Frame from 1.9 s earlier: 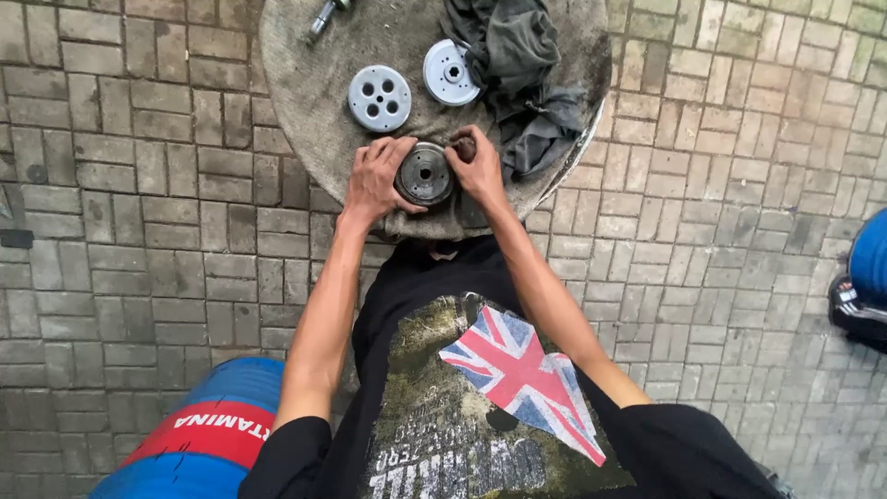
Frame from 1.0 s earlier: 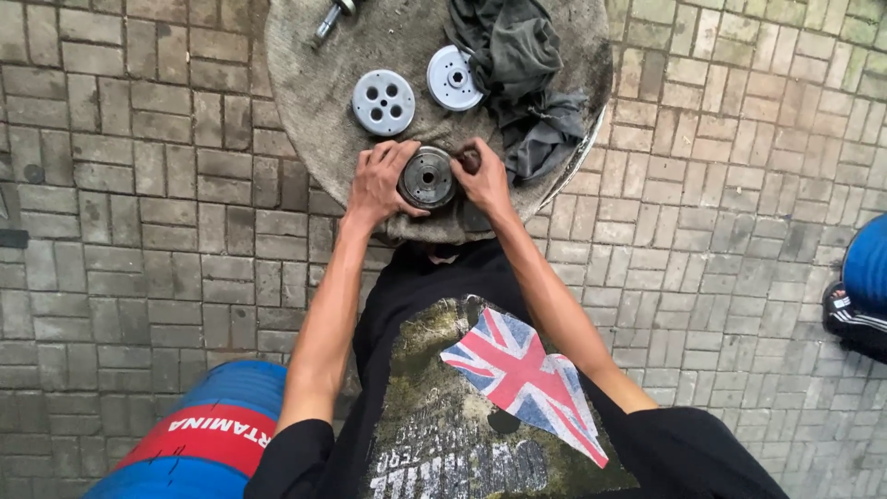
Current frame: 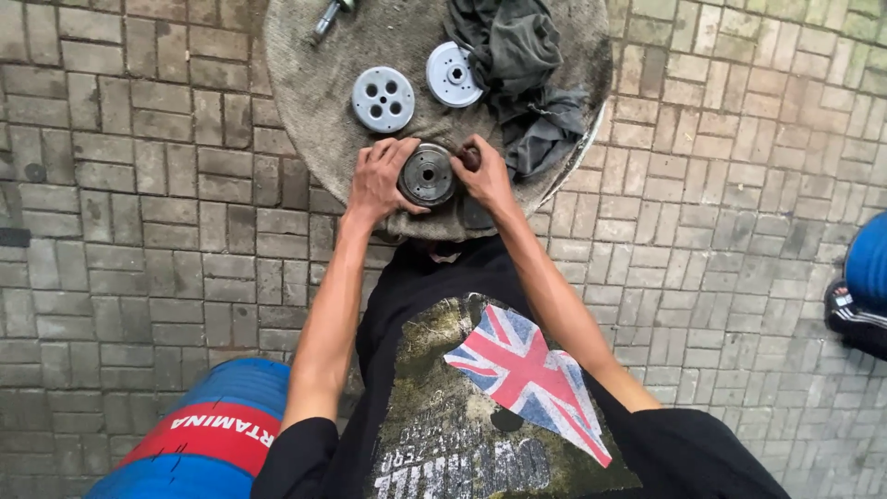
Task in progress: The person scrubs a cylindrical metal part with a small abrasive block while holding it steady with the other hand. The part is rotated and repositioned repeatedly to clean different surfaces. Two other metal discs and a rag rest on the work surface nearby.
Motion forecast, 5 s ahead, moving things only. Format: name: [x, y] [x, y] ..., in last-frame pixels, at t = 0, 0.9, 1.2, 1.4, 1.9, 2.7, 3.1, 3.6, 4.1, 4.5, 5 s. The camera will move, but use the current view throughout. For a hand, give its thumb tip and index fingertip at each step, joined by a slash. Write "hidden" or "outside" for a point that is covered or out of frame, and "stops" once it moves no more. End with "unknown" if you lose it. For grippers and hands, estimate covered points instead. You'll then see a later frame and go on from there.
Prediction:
small brown abrasive block: [470, 158] [463, 148] [460, 154] [463, 156] [459, 154] [459, 148] [487, 173] [471, 153] [469, 145] [472, 150] [474, 158]
right hand: [452, 156]/[460, 148] [449, 152]/[463, 151] [448, 158]/[462, 154] [451, 159]/[466, 159] [448, 157]/[465, 154] [446, 149]/[461, 151] [470, 173]/[483, 183] [449, 155]/[466, 161] [445, 148]/[457, 155] [448, 153]/[459, 159] [449, 158]/[458, 169]

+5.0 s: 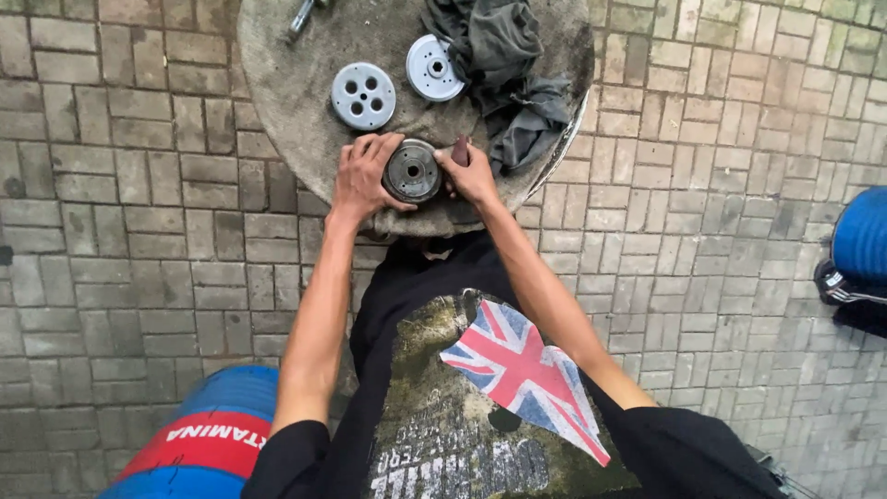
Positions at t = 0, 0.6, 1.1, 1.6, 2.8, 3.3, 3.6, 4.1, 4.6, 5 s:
small brown abrasive block: [460, 151] [456, 158] [456, 154] [450, 148] [449, 155] [448, 147] [446, 147] [443, 140] [442, 139] [454, 159]
right hand: [434, 153]/[445, 164] [434, 153]/[448, 155] [437, 147]/[454, 158] [435, 148]/[454, 153] [446, 165]/[450, 158] [449, 157]/[451, 152] [452, 157]/[453, 150] [450, 150]/[449, 144] [433, 146]/[444, 144] [443, 164]/[457, 165]

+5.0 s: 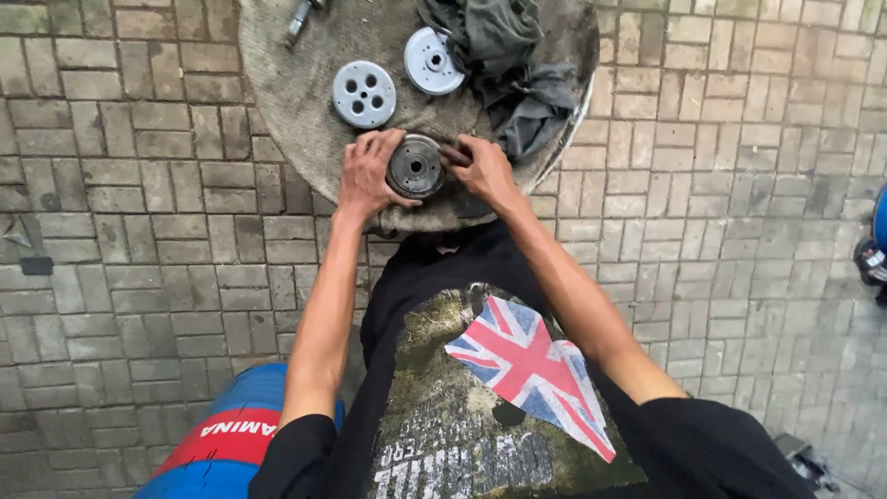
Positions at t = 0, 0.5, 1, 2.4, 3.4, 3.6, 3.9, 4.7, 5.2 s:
small brown abrasive block: [455, 154] [452, 146] [451, 148] [437, 130] [458, 157] [453, 153] [453, 172] [453, 150] [450, 147]
right hand: [444, 159]/[457, 160] [441, 152]/[457, 151] [443, 156]/[455, 152] [427, 141]/[444, 138] [444, 160]/[458, 165] [443, 151]/[453, 161] [441, 173]/[454, 186] [441, 147]/[453, 164] [437, 146]/[455, 160]

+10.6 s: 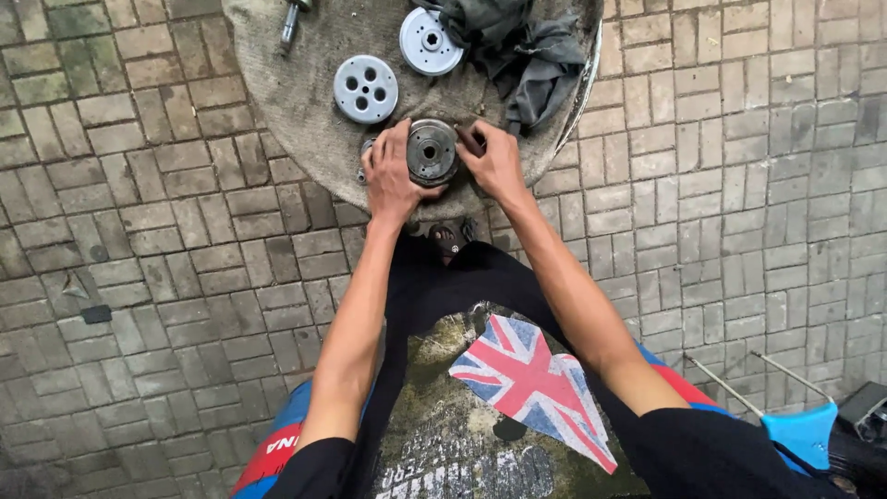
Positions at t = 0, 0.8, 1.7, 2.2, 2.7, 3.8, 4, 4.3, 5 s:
small brown abrasive block: [471, 140] [469, 134] [470, 135] [460, 128] [469, 136] [463, 124] [466, 134] [467, 131] [456, 116]
right hand: [457, 143]/[467, 146] [459, 139]/[467, 138] [458, 145]/[466, 141] [465, 139]/[463, 128] [466, 145]/[467, 136] [454, 135]/[462, 123] [459, 143]/[466, 133] [455, 138]/[463, 130] [450, 126]/[457, 113]

